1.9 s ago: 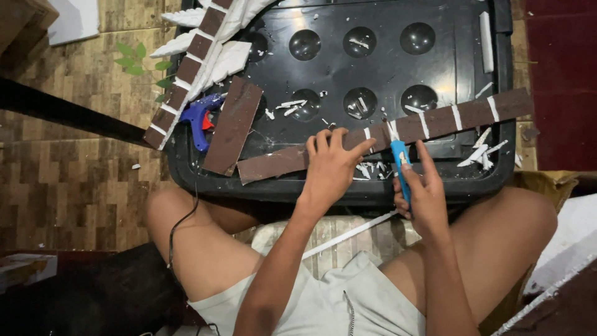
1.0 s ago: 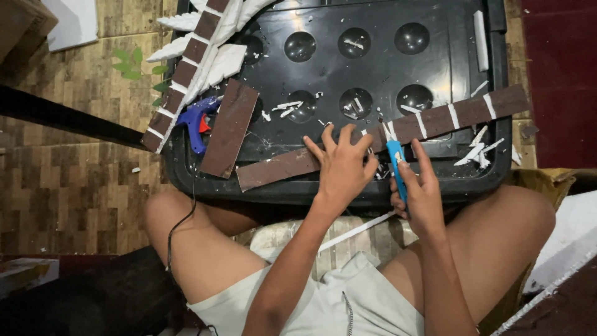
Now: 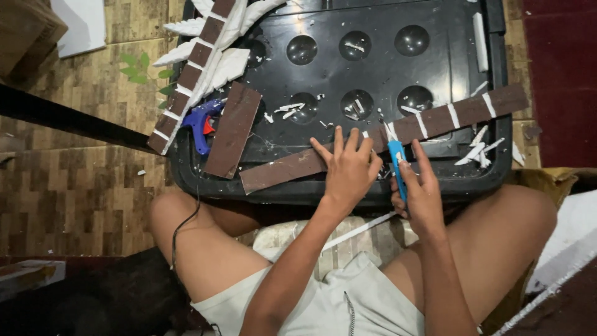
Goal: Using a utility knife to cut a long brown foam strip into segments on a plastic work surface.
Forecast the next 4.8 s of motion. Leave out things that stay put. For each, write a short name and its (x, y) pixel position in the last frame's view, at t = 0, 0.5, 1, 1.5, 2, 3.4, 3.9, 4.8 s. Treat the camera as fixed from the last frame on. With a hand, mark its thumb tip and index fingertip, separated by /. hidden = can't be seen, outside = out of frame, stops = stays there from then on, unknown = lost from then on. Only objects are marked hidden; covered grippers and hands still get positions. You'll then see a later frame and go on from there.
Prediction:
long brown foam strip with white grooves: (384, 136) (383, 137) (384, 138) (383, 138) (384, 137) (356, 92) (388, 135) (395, 139)
blue utility knife: (398, 164) (400, 166) (400, 166) (399, 165) (398, 166) (414, 175) (419, 180) (371, 175)
left hand: (369, 155)/(368, 146) (372, 153)/(366, 154) (372, 155)/(365, 147) (368, 148)/(362, 141) (365, 140)/(360, 140) (347, 144)/(325, 111) (346, 170)/(339, 125) (346, 158)/(338, 133)
right hand: (406, 163)/(417, 143) (405, 165)/(416, 143) (407, 165)/(415, 145) (407, 164)/(420, 143) (409, 162)/(420, 143) (436, 166)/(415, 152) (423, 173)/(413, 169) (365, 160)/(360, 179)

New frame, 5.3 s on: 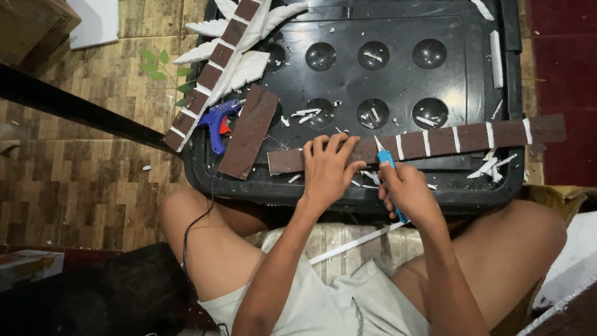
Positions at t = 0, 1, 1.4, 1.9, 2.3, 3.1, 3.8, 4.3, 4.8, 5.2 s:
blue utility knife: (391, 177) (393, 175) (395, 178) (397, 180) (398, 188) (399, 199) (411, 193) (396, 173) stops
right hand: (384, 166)/(379, 185) (384, 162)/(383, 185) (386, 166)/(385, 189) (387, 168)/(387, 190) (388, 177)/(386, 196) (388, 187)/(389, 211) (403, 182)/(402, 205) (388, 163)/(386, 183) stops

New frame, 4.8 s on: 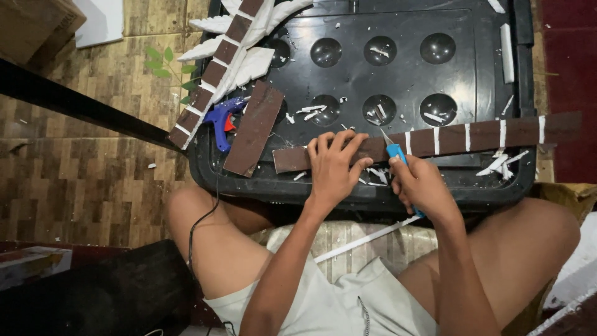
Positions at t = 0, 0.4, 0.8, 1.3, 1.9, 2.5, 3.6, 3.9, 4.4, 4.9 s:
blue utility knife: (402, 171) (402, 173) (401, 179) (407, 183) (407, 195) (410, 187) (385, 174) (383, 174) (386, 173) (387, 170)
right hand: (395, 160)/(393, 181) (394, 163)/(392, 185) (391, 167)/(390, 187) (399, 173)/(398, 194) (398, 184)/(399, 205) (400, 185)/(397, 183) (379, 178)/(382, 158) (379, 177)/(382, 159) (383, 175)/(383, 158) (384, 169)/(384, 156)

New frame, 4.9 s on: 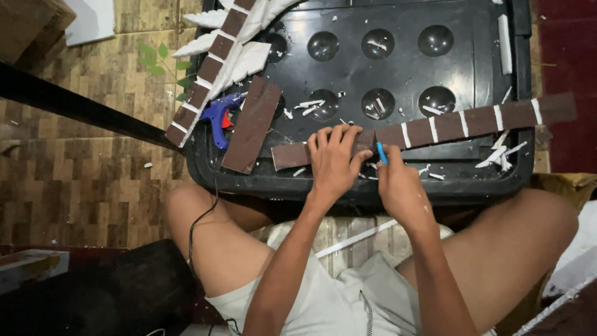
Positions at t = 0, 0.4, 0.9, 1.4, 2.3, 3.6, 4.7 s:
blue utility knife: (385, 166) (386, 169) (386, 170) (387, 173) (390, 181) (408, 183) (397, 164)
right hand: (382, 166)/(381, 152) (381, 168)/(379, 153) (383, 170)/(382, 156) (383, 174)/(381, 160) (386, 182)/(386, 167) (410, 184)/(407, 167) (401, 162)/(396, 149)

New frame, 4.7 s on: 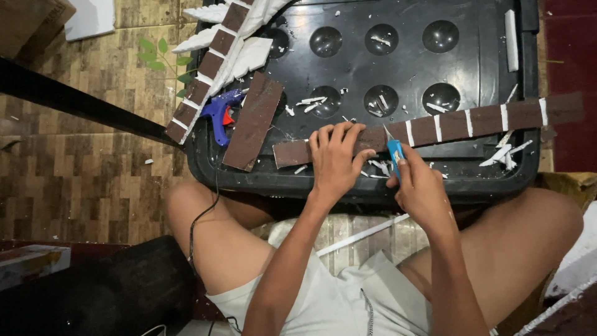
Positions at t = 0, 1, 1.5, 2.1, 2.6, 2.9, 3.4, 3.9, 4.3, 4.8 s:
blue utility knife: (400, 164) (401, 185) (398, 187) (406, 180) (400, 182) (402, 177) (399, 179) (399, 171) (399, 166) (403, 173)
right hand: (405, 163)/(399, 149) (403, 185)/(400, 170) (406, 187)/(397, 175) (414, 175)/(406, 160) (407, 175)/(399, 162) (410, 171)/(401, 157) (405, 170)/(397, 158) (408, 163)/(398, 151) (407, 158)/(399, 145) (409, 168)/(405, 152)

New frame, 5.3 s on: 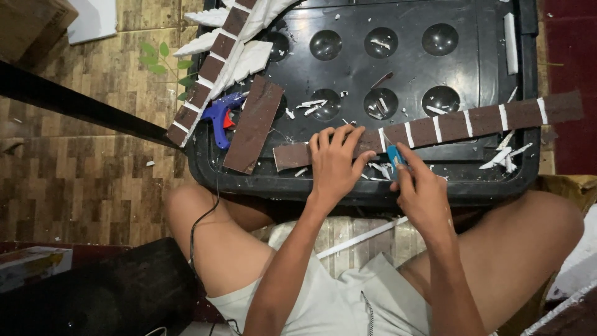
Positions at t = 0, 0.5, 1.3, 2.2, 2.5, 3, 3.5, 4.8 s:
blue utility knife: (401, 169) (399, 168) (400, 173) (399, 180) (399, 183) (406, 180) (398, 173) (396, 177)
right hand: (404, 169)/(399, 148) (405, 168)/(398, 145) (404, 175)/(398, 151) (406, 181)/(400, 158) (406, 187)/(398, 161) (411, 186)/(405, 162) (402, 174)/(395, 152) (399, 182)/(394, 156)

